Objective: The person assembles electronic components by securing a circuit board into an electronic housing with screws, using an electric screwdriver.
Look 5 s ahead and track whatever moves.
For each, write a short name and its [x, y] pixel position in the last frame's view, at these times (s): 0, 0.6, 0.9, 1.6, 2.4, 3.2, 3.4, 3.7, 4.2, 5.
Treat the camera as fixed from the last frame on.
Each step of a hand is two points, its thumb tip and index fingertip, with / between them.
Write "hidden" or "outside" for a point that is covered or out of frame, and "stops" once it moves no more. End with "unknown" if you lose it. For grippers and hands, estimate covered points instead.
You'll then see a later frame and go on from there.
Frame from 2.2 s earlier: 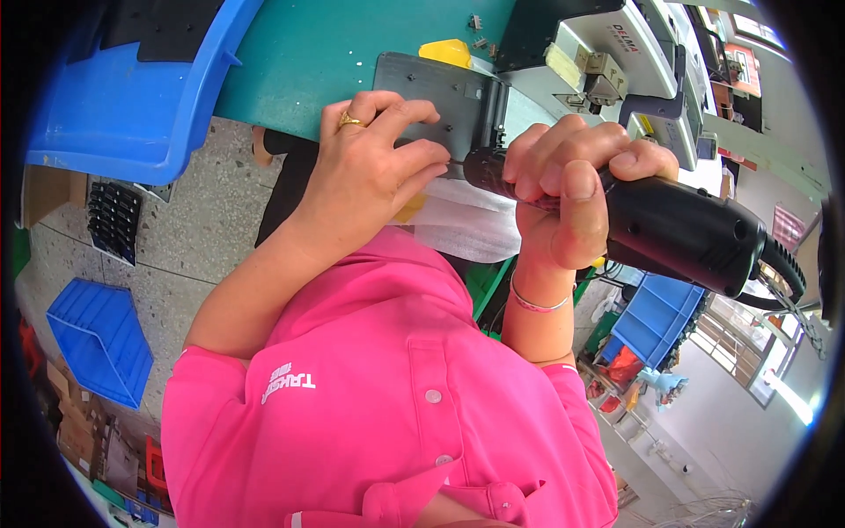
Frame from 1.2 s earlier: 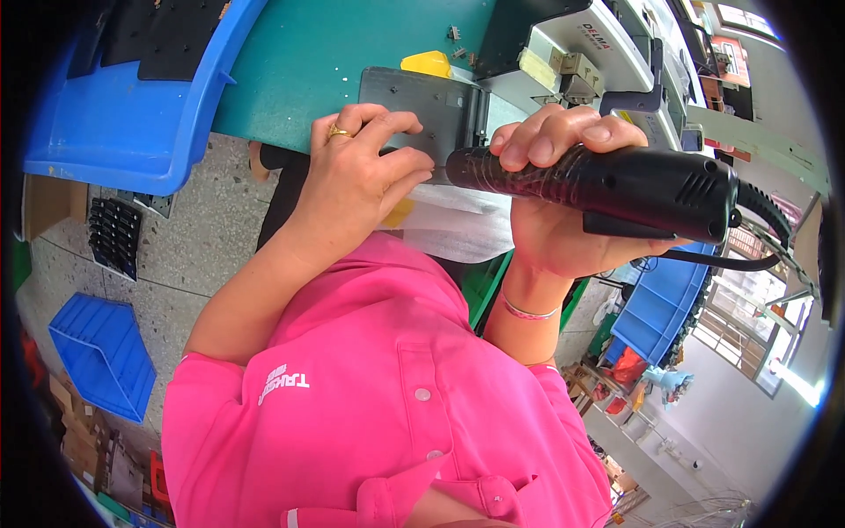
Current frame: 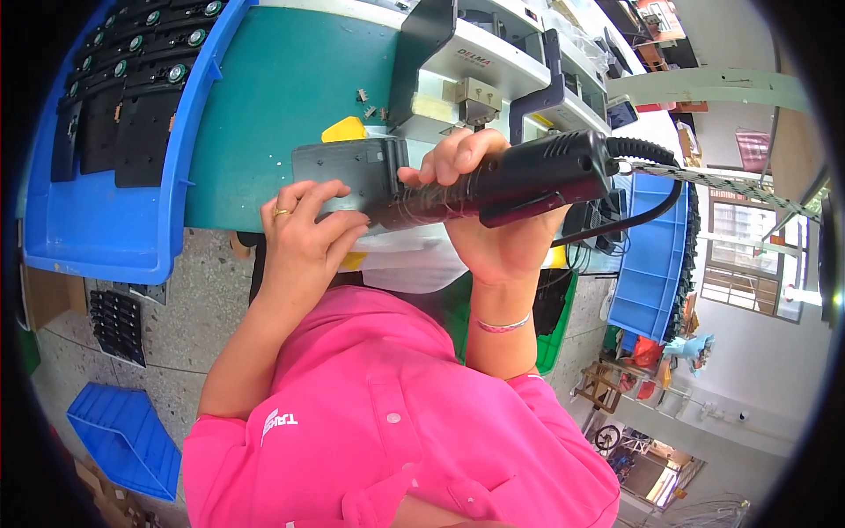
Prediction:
black electric screwdriver: [491, 185] [483, 169] [492, 164] [490, 177] [478, 217] [489, 240] [492, 241] [504, 249] [511, 252] [516, 248]
left hand: [356, 233]/[355, 222] [351, 234]/[351, 223] [347, 233]/[348, 222] [348, 232]/[348, 220] [358, 231]/[358, 219] [355, 230]/[350, 220] [354, 230]/[348, 220] [354, 240]/[354, 218] [365, 247]/[370, 227] [372, 251]/[373, 239]
right hand: [577, 162]/[469, 167] [559, 158]/[456, 128] [557, 148]/[464, 125] [576, 175]/[492, 136] [469, 224]/[510, 149] [498, 243]/[525, 183] [494, 242]/[520, 183] [513, 247]/[537, 189] [522, 258]/[545, 201] [532, 245]/[573, 190]

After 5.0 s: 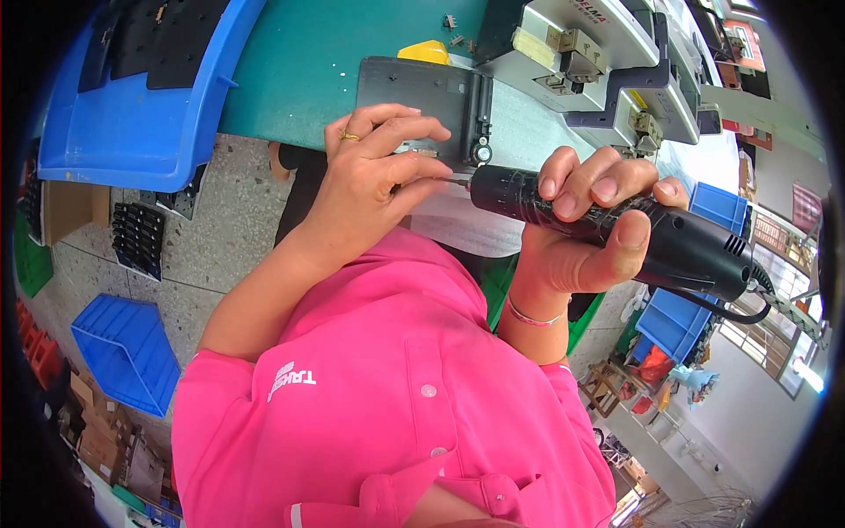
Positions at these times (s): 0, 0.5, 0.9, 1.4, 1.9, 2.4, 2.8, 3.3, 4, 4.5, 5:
black electric screwdriver: [613, 227] [605, 220] [586, 190] [579, 159] [567, 173] [563, 171] [624, 218] [640, 222] [660, 255] stops
flat black electronic housing: [425, 111] [424, 110] [425, 109] [427, 106] [430, 103] [428, 105] [431, 113] [419, 125] [550, 255] [550, 341] [520, 339]
left hand: [433, 191]/[437, 178] [423, 187]/[429, 156] [414, 179]/[414, 144] [417, 180]/[415, 146] [421, 181]/[418, 149] [418, 181]/[417, 149] [411, 179]/[417, 134] [372, 179]/[417, 85] [479, 299]/[568, 239] [524, 347]/[563, 350] [509, 330]/[536, 326]
right hand: [635, 230]/[682, 184] [606, 204]/[668, 162] [555, 132]/[637, 118] [479, 112]/[557, 79] [533, 273]/[557, 86] [530, 192]/[542, 116] [679, 272]/[665, 183] [636, 218]/[661, 174] [595, 305]/[573, 268] [544, 380]/[547, 343] [516, 362]/[516, 352]

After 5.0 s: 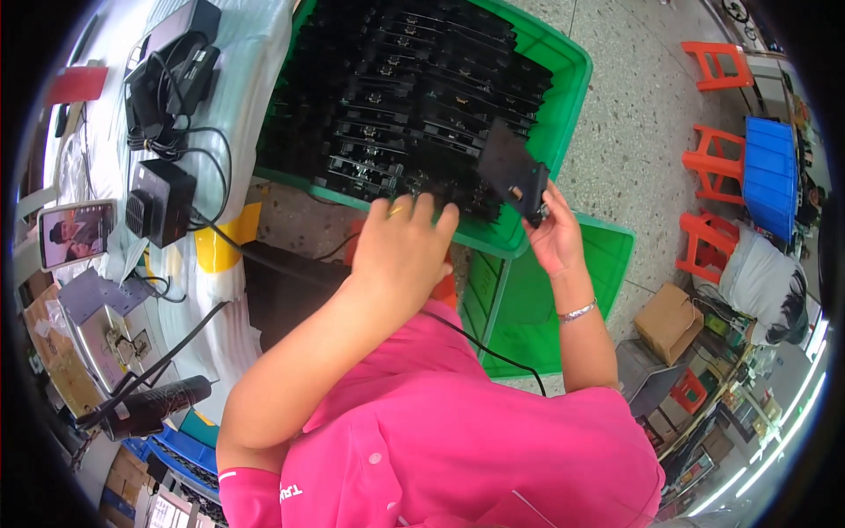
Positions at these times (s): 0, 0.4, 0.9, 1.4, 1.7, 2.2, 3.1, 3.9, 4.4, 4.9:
flat black electronic housing: [512, 172] [524, 163] [516, 156] [510, 167] [510, 163] [507, 152] [522, 170] [496, 217] [465, 203] [474, 216]
left hand: [438, 267]/[449, 208] [445, 162]/[458, 116] [431, 162]/[444, 130] [420, 164]/[443, 135] [411, 167]/[439, 135] [411, 175]/[436, 139] [415, 180]/[435, 152] [413, 189]/[434, 166] [416, 200]/[422, 191] [424, 189]/[438, 168]
right hand: [544, 196]/[537, 176] [549, 182]/[539, 166] [542, 166]/[530, 158] [540, 173]/[525, 167] [540, 164]/[525, 162] [535, 153]/[525, 156] [550, 167]/[526, 159] [525, 208]/[507, 204] [493, 203]/[484, 202] [508, 212]/[496, 209]

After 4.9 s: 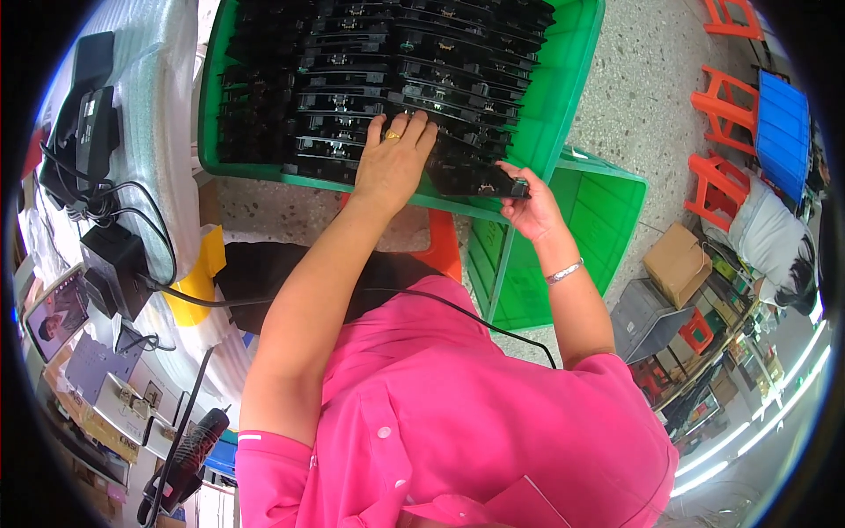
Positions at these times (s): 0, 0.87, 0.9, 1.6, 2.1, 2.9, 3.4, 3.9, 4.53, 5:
flat black electronic housing: [475, 174] [452, 145] [451, 144] [458, 148] [525, 163] [465, 148] [436, 134] [442, 136] [428, 131] [445, 117]
left hand: [414, 153]/[428, 126] [404, 163]/[406, 161] [404, 163]/[406, 161] [403, 161]/[406, 160] [401, 159]/[407, 159] [404, 163]/[404, 154] [400, 160]/[402, 134] [402, 158]/[407, 132] [401, 158]/[403, 122] [412, 144]/[423, 122]
right hand: [513, 169]/[499, 164] [494, 137]/[480, 134] [493, 136]/[479, 132] [499, 139]/[490, 140] [556, 162]/[568, 126] [508, 178]/[502, 161] [473, 156]/[463, 137] [493, 151]/[482, 138] [455, 142]/[448, 123] [483, 125]/[470, 121]

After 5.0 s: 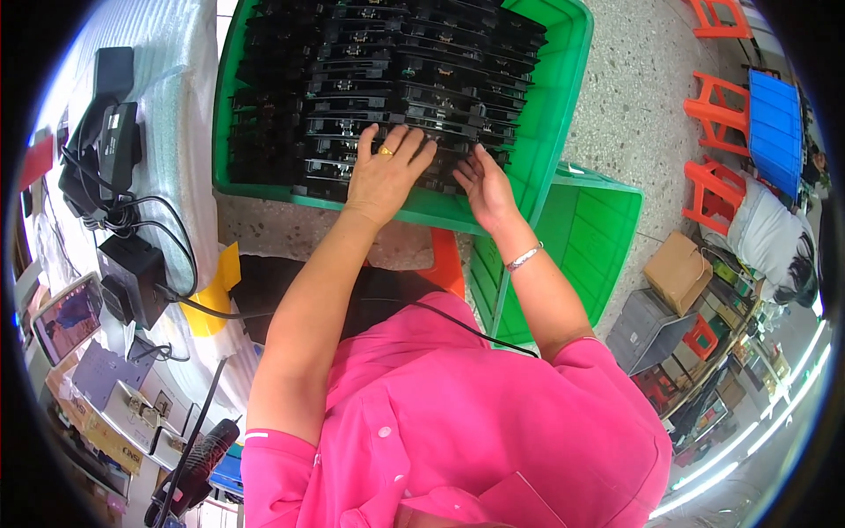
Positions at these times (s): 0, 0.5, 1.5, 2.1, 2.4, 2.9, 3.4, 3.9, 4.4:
flat black electronic housing: [442, 140] [438, 122] [438, 122] hidden hidden hidden hidden hidden hidden
left hand: [412, 167]/[422, 145] [397, 163]/[417, 115] [408, 160]/[420, 122] [414, 155]/[428, 107] [413, 154]/[423, 100] [439, 179]/[450, 121] [460, 213]/[474, 154] [428, 350]/[434, 309] [413, 367]/[412, 329]
right hand: [478, 146]/[467, 142] [480, 115]/[464, 109] [478, 112]/[460, 106] [474, 105]/[454, 100] [478, 105]/[466, 98] [475, 119]/[441, 114] [466, 60]/[454, 65] [512, 109]/[495, 109] [455, 133]/[444, 127]

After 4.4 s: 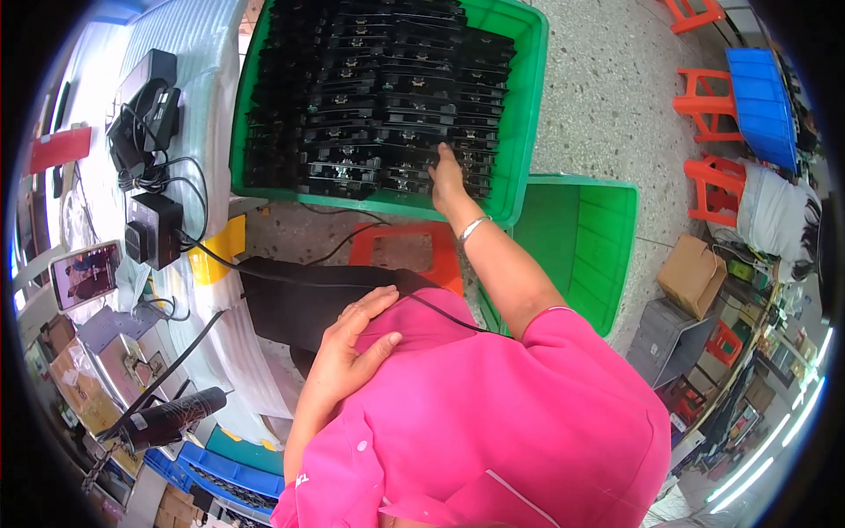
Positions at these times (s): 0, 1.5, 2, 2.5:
left hand: [398, 340]/[395, 298] [382, 345]/[374, 302] [362, 367]/[344, 324] [369, 384]/[349, 348]
right hand: [443, 141]/[436, 140] [485, 26]/[481, 32] [444, 70]/[454, 61] [336, 131]/[332, 106]

